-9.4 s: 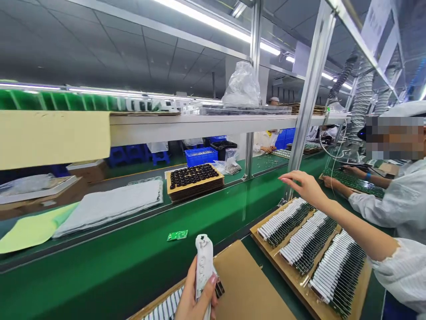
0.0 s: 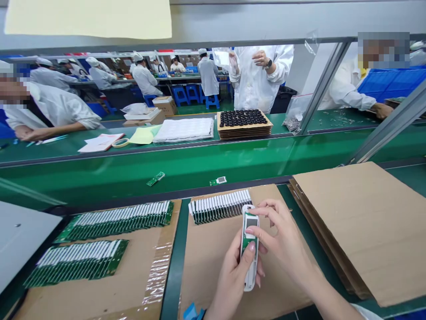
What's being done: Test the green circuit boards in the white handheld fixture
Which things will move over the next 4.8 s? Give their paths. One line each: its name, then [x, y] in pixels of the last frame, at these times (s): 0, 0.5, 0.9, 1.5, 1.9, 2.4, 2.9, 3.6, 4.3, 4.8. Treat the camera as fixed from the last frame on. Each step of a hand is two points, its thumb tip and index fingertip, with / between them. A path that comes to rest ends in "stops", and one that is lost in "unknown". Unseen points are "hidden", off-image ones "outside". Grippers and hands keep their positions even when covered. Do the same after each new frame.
white handheld test fixture: [250, 251] [250, 261] [248, 263] [249, 265] [228, 258] [230, 259] [229, 253] [239, 264] [247, 266] [248, 258]
green circuit board with display: [250, 235] [248, 241] [247, 243] [262, 251] [267, 260] stops
green circuit board with display: [218, 181] [218, 181] [218, 181] [218, 181] [218, 181] [248, 176] [220, 235] [232, 246] [241, 245] [258, 251]
left hand: [254, 241]/[254, 229] [254, 247]/[258, 244] [251, 248]/[254, 241] [262, 270]/[248, 246] [237, 261]/[227, 246] [236, 263]/[229, 246] [243, 249]/[235, 230] [243, 251]/[248, 249] [250, 253]/[250, 244] [258, 253]/[252, 241]
right hand: [252, 225]/[250, 216] [254, 242]/[247, 215] [253, 244]/[245, 216] [261, 238]/[260, 235] [261, 216]/[260, 211] [255, 168]/[259, 166] [236, 225]/[233, 214] [243, 245]/[235, 222] [249, 249]/[241, 220] [266, 227]/[262, 220]

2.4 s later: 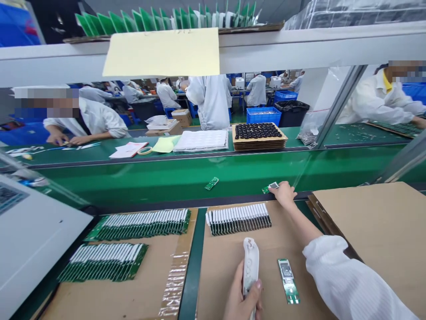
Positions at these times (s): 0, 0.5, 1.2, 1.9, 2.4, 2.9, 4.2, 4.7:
white handheld test fixture: [250, 274] [252, 267] [265, 280] [274, 282] [272, 275] [267, 275] hidden hidden
green circuit board with display: [270, 188] [257, 244] [268, 257] [279, 256] [289, 266] [301, 264] [299, 271] [299, 271]
green circuit board with display: [212, 183] [212, 183] [212, 183] [212, 183] [212, 183] [212, 183] [295, 166] [284, 213]
left hand: [259, 278]/[247, 260] [268, 264]/[256, 243] [269, 265]/[272, 264] [278, 268]/[275, 259] [283, 270]/[274, 256] [281, 275]/[266, 256] unknown
right hand: [274, 180]/[277, 178] [261, 237]/[256, 225] [268, 259]/[260, 234] [277, 264]/[267, 232] [292, 242]/[285, 235] [297, 249]/[291, 247] [278, 166]/[277, 163] [280, 215]/[271, 205]

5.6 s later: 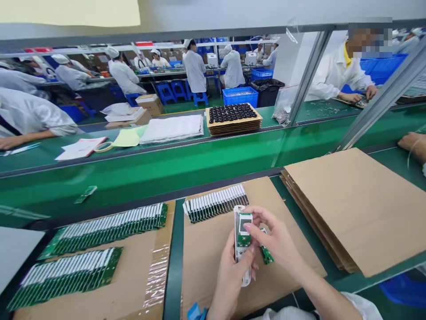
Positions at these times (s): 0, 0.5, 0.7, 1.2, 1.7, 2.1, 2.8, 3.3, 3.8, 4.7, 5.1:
white handheld test fixture: [242, 248] [243, 252] [245, 256] [248, 259] [246, 247] [242, 249] [234, 242] [241, 244] [240, 248] [246, 254] [237, 239]
green circuit board with display: [244, 230] [241, 235] [244, 236] [247, 239] [265, 230] [262, 246] [262, 246] [262, 246] [262, 246] [262, 246] hidden
green circuit board with display: hidden hidden hidden hidden hidden hidden [248, 203] [240, 229] [237, 231] [244, 234] [267, 235]
left hand: [255, 241]/[246, 226] [248, 241]/[251, 236] [249, 244]/[252, 236] [252, 246]/[253, 236] [256, 247]/[247, 230] [250, 246]/[240, 231] [246, 237]/[240, 227] [247, 235]/[245, 224] [244, 237]/[248, 235] [252, 242]/[252, 232] [250, 238]/[238, 223]
right hand: [247, 226]/[243, 214] [247, 235]/[241, 212] [249, 240]/[243, 213] [252, 243]/[246, 213] [266, 220]/[261, 215] [259, 222]/[256, 215] [252, 190]/[248, 186] [246, 213]/[242, 210] [251, 220]/[241, 210] [255, 225]/[246, 211] [264, 222]/[261, 220]

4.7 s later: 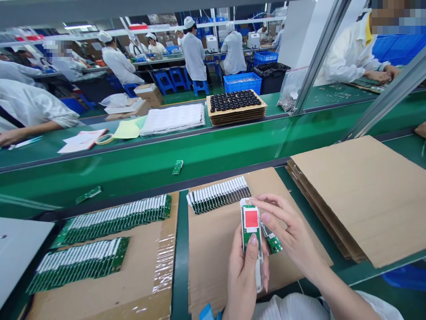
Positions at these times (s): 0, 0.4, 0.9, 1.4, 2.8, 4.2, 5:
white handheld test fixture: [252, 245] [242, 230] [240, 233] [241, 235] [256, 248] [245, 240] [241, 236]
green circuit board with display: [251, 228] [275, 227] [273, 233] [273, 233] [273, 233] [258, 228] [307, 154]
green circuit board with display: hidden hidden [248, 183] [241, 215] [257, 231] [258, 238] [305, 156]
left hand: [258, 234]/[257, 223] [255, 230]/[242, 214] [251, 229]/[242, 219] [253, 227]/[247, 215] [261, 238]/[257, 225] [254, 245]/[237, 220] [249, 233]/[242, 218]
right hand: [261, 217]/[251, 203] [270, 214]/[266, 211] [244, 177]/[243, 170] [247, 202]/[240, 195] [263, 225]/[258, 206] [259, 236]/[256, 214] [301, 155]/[311, 153]

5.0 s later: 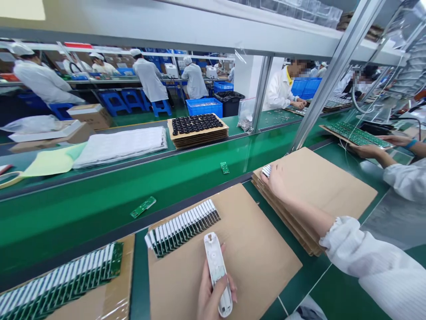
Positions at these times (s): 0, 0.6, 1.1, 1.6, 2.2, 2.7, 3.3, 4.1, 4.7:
white handheld test fixture: [218, 272] [217, 273] [215, 271] [215, 276] [215, 282] [215, 276] [214, 284] [204, 290] [216, 281]
green circuit board with display: [267, 171] [266, 173] [269, 176] [271, 180] stops
green circuit board with display: [265, 173] [264, 175] [266, 179] [269, 182] stops
green circuit board with display: [224, 167] [224, 167] [231, 165] [206, 163] [208, 281] [211, 259] [206, 266] [194, 271] [209, 260]
green circuit board with display: [143, 207] [143, 207] [143, 207] [143, 207] [143, 207] [143, 207] [143, 207] [223, 182] [222, 215]
left hand: [225, 266]/[218, 249] [224, 267]/[219, 251] [222, 274]/[214, 254] unknown
right hand: [263, 171]/[271, 169] [262, 174]/[265, 166] [232, 161]/[237, 158] [214, 160]/[215, 159] [211, 243]/[205, 235] [225, 244]/[222, 233] [225, 213]/[218, 199] [232, 185]/[233, 179] [240, 222]/[236, 212]

